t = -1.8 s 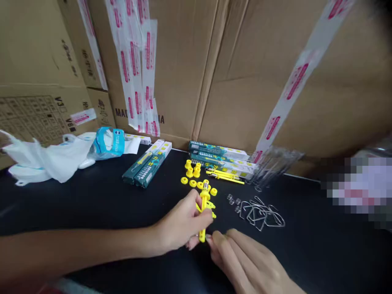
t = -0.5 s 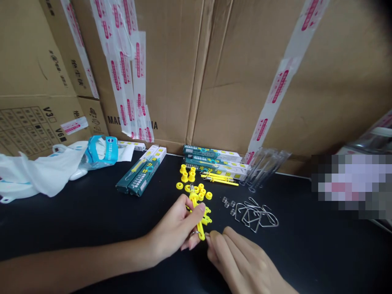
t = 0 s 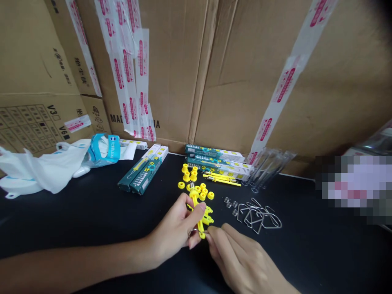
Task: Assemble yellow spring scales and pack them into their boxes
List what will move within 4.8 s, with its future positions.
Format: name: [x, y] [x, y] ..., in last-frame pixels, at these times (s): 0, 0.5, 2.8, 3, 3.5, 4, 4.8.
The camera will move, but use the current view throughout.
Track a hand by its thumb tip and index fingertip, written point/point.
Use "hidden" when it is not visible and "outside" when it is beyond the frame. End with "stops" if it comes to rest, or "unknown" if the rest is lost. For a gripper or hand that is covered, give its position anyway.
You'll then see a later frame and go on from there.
yellow scale rod with spring: [197, 212] [192, 202] [184, 215] [187, 224] [179, 216] [191, 208] hidden
metal wire hook: [196, 232] [203, 231] hidden hidden [183, 246] [177, 244] [171, 250]
flat yellow plastic hanger piece: hidden hidden [204, 202] [204, 202] [204, 202] [206, 205] [233, 201]
left hand: [210, 200]/[195, 212] [204, 198]/[199, 205] [191, 190]/[199, 211] [201, 197]/[204, 222] [194, 187]/[199, 213] [204, 200]/[205, 211] [207, 204]/[201, 215]
right hand: [214, 239]/[210, 256] [213, 229]/[206, 216] unknown

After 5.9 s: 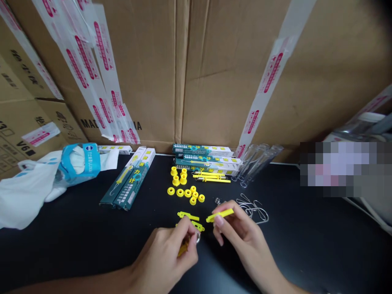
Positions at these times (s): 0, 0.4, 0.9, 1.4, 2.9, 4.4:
flat yellow plastic hanger piece: [220, 215] [214, 228] [217, 228] [215, 226] [214, 226] [219, 220]
left hand: [194, 237]/[195, 247] [193, 237]/[196, 249] [192, 236]/[193, 250] [192, 235]/[193, 251] [194, 232]/[192, 252] [196, 231]/[199, 232]
right hand: [216, 216]/[214, 220] [210, 228]/[209, 232] [210, 232]/[210, 233] [210, 228]/[208, 231] [209, 228]/[207, 230] [212, 220]/[216, 225]

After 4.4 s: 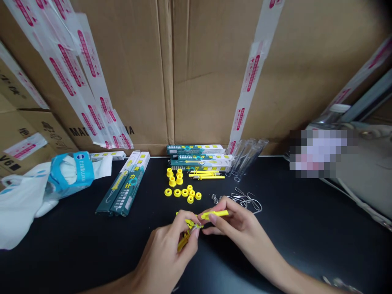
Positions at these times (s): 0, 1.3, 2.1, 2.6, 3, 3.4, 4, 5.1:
yellow scale rod with spring: [183, 242] [165, 272] [169, 261] [181, 237] stops
flat yellow plastic hanger piece: [215, 214] [216, 211] [215, 229] [214, 219] [212, 223] [210, 226] [209, 227] [205, 232]
left hand: [195, 228]/[198, 229] [197, 224]/[190, 231] [195, 218]/[197, 226] [193, 228]/[198, 238] [191, 232]/[197, 243] [190, 235]/[195, 245] [189, 235]/[196, 242] [188, 236]/[190, 248]
right hand: [208, 215]/[213, 220] [211, 209]/[213, 217] [210, 229]/[214, 236] [210, 220]/[210, 224] [206, 224]/[210, 230] [204, 229]/[210, 235] [203, 230]/[209, 237] [201, 235]/[207, 242]

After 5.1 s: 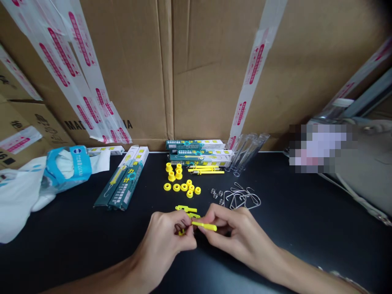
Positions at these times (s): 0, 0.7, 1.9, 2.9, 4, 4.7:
yellow scale rod with spring: [181, 232] [181, 233] [181, 232] [191, 230] [188, 217] [183, 220]
flat yellow plastic hanger piece: [205, 225] [202, 233] [206, 219] [213, 217] [236, 207] [234, 207]
left hand: [187, 230]/[189, 241] [189, 234]/[188, 239] [187, 228]/[175, 225] [197, 222]/[196, 220] [199, 209]/[207, 207] [195, 207]/[203, 203]
right hand: [201, 228]/[206, 236] [200, 237]/[202, 242] [201, 219]/[205, 227] [200, 229]/[214, 220] [224, 207]/[233, 215] [225, 204]/[232, 207]

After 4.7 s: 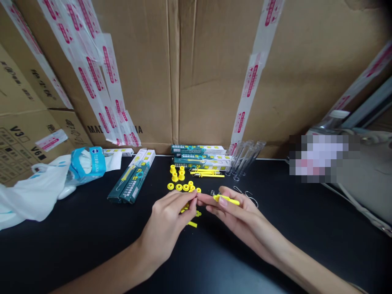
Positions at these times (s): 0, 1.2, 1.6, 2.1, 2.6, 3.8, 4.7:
flat yellow plastic hanger piece: [226, 200] [219, 203] [222, 199] [226, 200] [225, 203] [213, 202] [209, 204]
left hand: [194, 200]/[201, 198] [195, 202]/[202, 202] [201, 204]/[206, 204] [199, 203]/[204, 209] [197, 204]/[201, 216] [196, 206]/[198, 220] [198, 207]/[196, 225]
right hand: [218, 197]/[224, 201] [209, 202]/[218, 207] [214, 198]/[221, 203] [214, 199]/[224, 207] [212, 204]/[222, 210] [210, 206]/[206, 205] [205, 206]/[203, 208]

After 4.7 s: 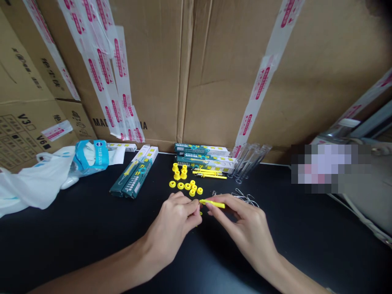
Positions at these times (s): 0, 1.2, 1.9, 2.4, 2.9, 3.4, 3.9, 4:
flat yellow plastic hanger piece: [213, 203] [209, 208] [218, 195] [216, 197] [215, 199] [212, 203] stops
left hand: [200, 206]/[197, 223] [195, 210]/[192, 224] [200, 202]/[208, 209] [198, 207]/[198, 218] stops
right hand: [209, 205]/[206, 207] [203, 208]/[201, 214] [214, 194]/[210, 199] [211, 196]/[207, 199] [209, 199]/[206, 205] [205, 203]/[204, 207] [204, 205]/[203, 212] [204, 204]/[203, 211]

